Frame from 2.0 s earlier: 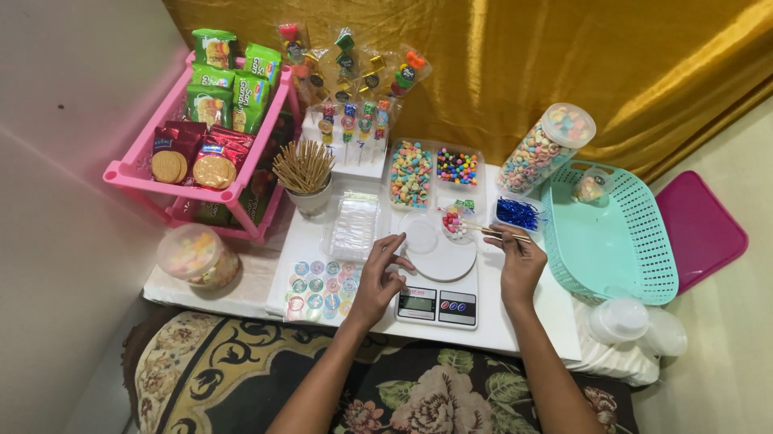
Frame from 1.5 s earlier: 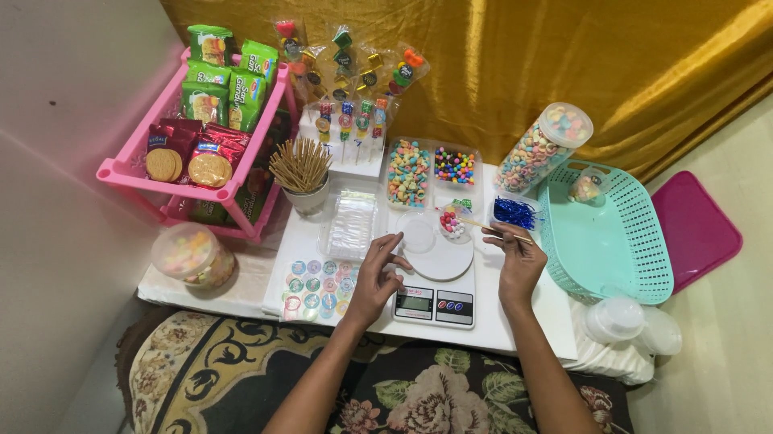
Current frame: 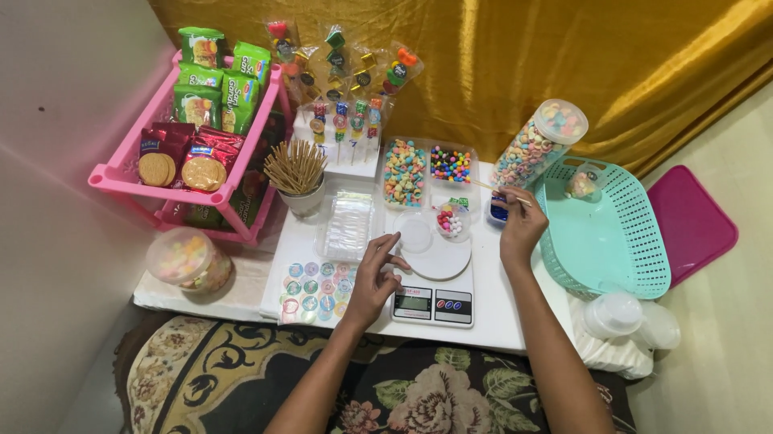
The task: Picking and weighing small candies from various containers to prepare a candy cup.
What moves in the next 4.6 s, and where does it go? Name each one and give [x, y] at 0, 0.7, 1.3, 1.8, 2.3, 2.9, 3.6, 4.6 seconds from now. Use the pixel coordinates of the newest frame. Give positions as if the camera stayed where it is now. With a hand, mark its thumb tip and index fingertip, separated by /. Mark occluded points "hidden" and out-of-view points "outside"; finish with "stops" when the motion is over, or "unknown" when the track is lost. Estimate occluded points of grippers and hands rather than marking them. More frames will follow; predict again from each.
pair of thin wooden sticks: [499, 192] [491, 184] [496, 228] [490, 235] [494, 231] [490, 184] [483, 180] [488, 230]
right hand: [514, 189]/[501, 192] [493, 181]/[482, 180] [513, 226]/[498, 228] [499, 229]/[487, 227] [509, 229]/[495, 228] [499, 180]/[489, 183] [486, 177]/[478, 174] [500, 228]/[489, 226]

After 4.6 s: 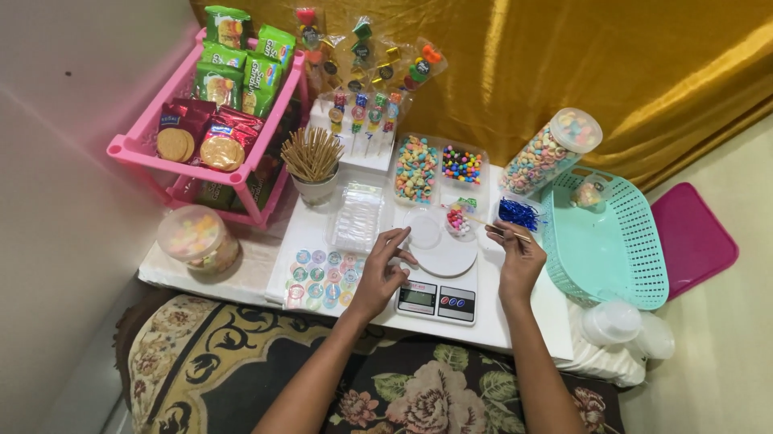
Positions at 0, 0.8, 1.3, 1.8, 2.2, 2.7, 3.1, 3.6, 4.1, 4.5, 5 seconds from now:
pair of thin wooden sticks: [498, 230] [487, 174] [470, 170] [477, 173] [476, 171] [505, 188] [504, 230] [502, 231] [506, 186] [495, 167] [491, 171]
right hand: [509, 228]/[498, 226] [496, 169]/[487, 171] [475, 167]/[467, 165] [486, 169]/[476, 168] [481, 169]/[472, 168] [519, 190]/[509, 186] [516, 233]/[504, 231] [512, 232]/[499, 227] [506, 177]/[497, 178] [500, 165]/[494, 159] [496, 173]/[491, 164]

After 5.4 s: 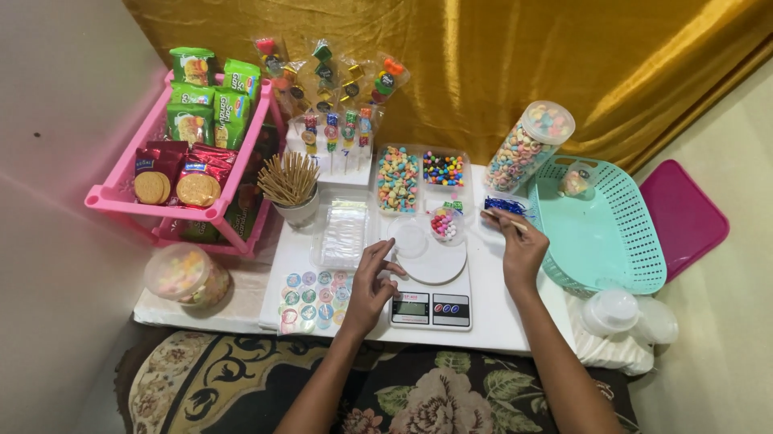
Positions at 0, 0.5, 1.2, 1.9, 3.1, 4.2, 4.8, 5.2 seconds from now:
pair of thin wooden sticks: [498, 216] [481, 236] [497, 210] [479, 181] [487, 237] [480, 239] stops
right hand: [503, 217]/[494, 212] [494, 236]/[482, 236] [505, 208]/[493, 208] [481, 176]/[472, 174] [501, 233]/[489, 237] [473, 235]/[470, 237] [486, 227]/[477, 231] [479, 231]/[472, 235]

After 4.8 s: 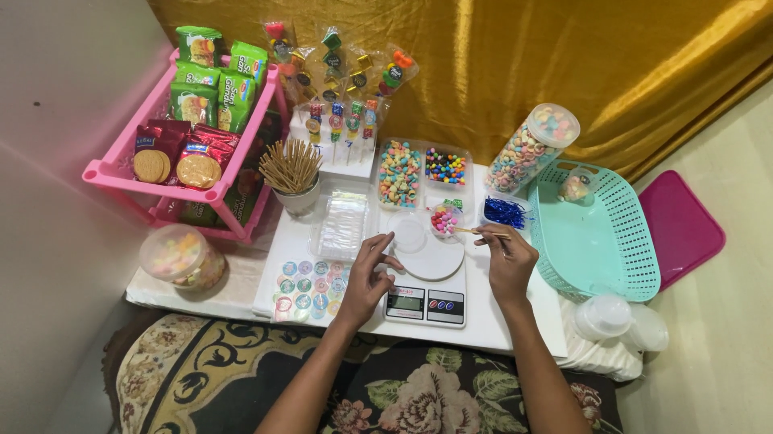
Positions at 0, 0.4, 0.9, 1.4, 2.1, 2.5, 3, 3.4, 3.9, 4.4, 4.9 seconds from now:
pair of thin wooden sticks: [481, 233] [476, 236] [477, 236] [496, 228] [470, 180] [457, 169] [464, 166] [501, 185] [482, 231] stops
right hand: [487, 227]/[477, 230] [479, 230]/[472, 234] [482, 232]/[474, 235] [518, 227]/[502, 229] [468, 176]/[462, 177] [457, 168]/[449, 172] [461, 165]/[455, 167] [510, 181]/[500, 183] [495, 225]/[481, 231] stops

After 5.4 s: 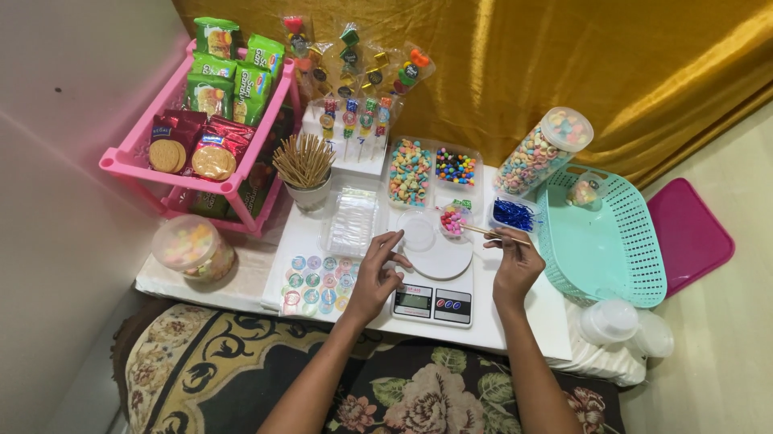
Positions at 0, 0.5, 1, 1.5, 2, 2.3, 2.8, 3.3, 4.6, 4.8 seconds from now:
pair of thin wooden sticks: [493, 234] [496, 235] [498, 175] [463, 148] [463, 151] [467, 152] [473, 154] [499, 236] [492, 180] [474, 154]
right hand: [508, 231]/[495, 230] [518, 231]/[504, 230] [501, 171]/[492, 170] [471, 145]/[466, 141] [469, 149]/[462, 145] [479, 149]/[469, 144] [491, 152]/[482, 150] [514, 237]/[502, 237] [494, 173]/[485, 175] [482, 152]/[475, 151]

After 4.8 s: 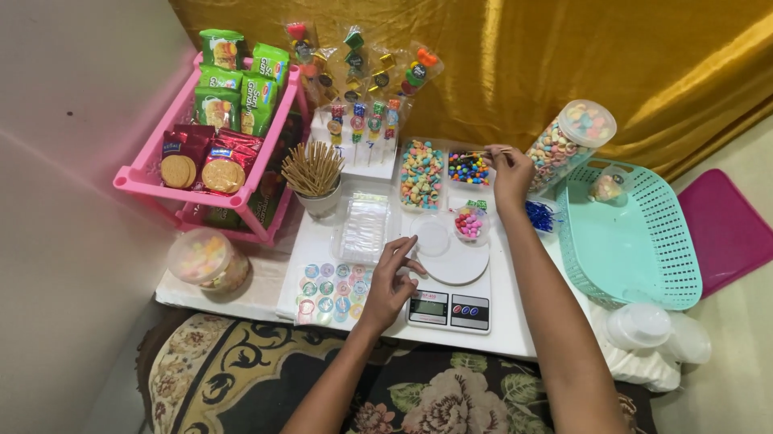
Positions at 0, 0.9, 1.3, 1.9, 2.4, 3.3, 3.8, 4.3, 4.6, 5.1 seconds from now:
pair of thin wooden sticks: [487, 152] [480, 155] [475, 156] [473, 155] [485, 157] [465, 154] [500, 170] [506, 239] [503, 243] [491, 244]
right hand: [494, 150]/[487, 148] [495, 153]/[486, 149] [491, 153]/[483, 149] [484, 151]/[476, 146] [500, 155]/[491, 152] [469, 149]/[462, 147] [513, 165]/[500, 166] [520, 236]/[506, 239] [508, 238]/[496, 239] [486, 239]/[482, 237]

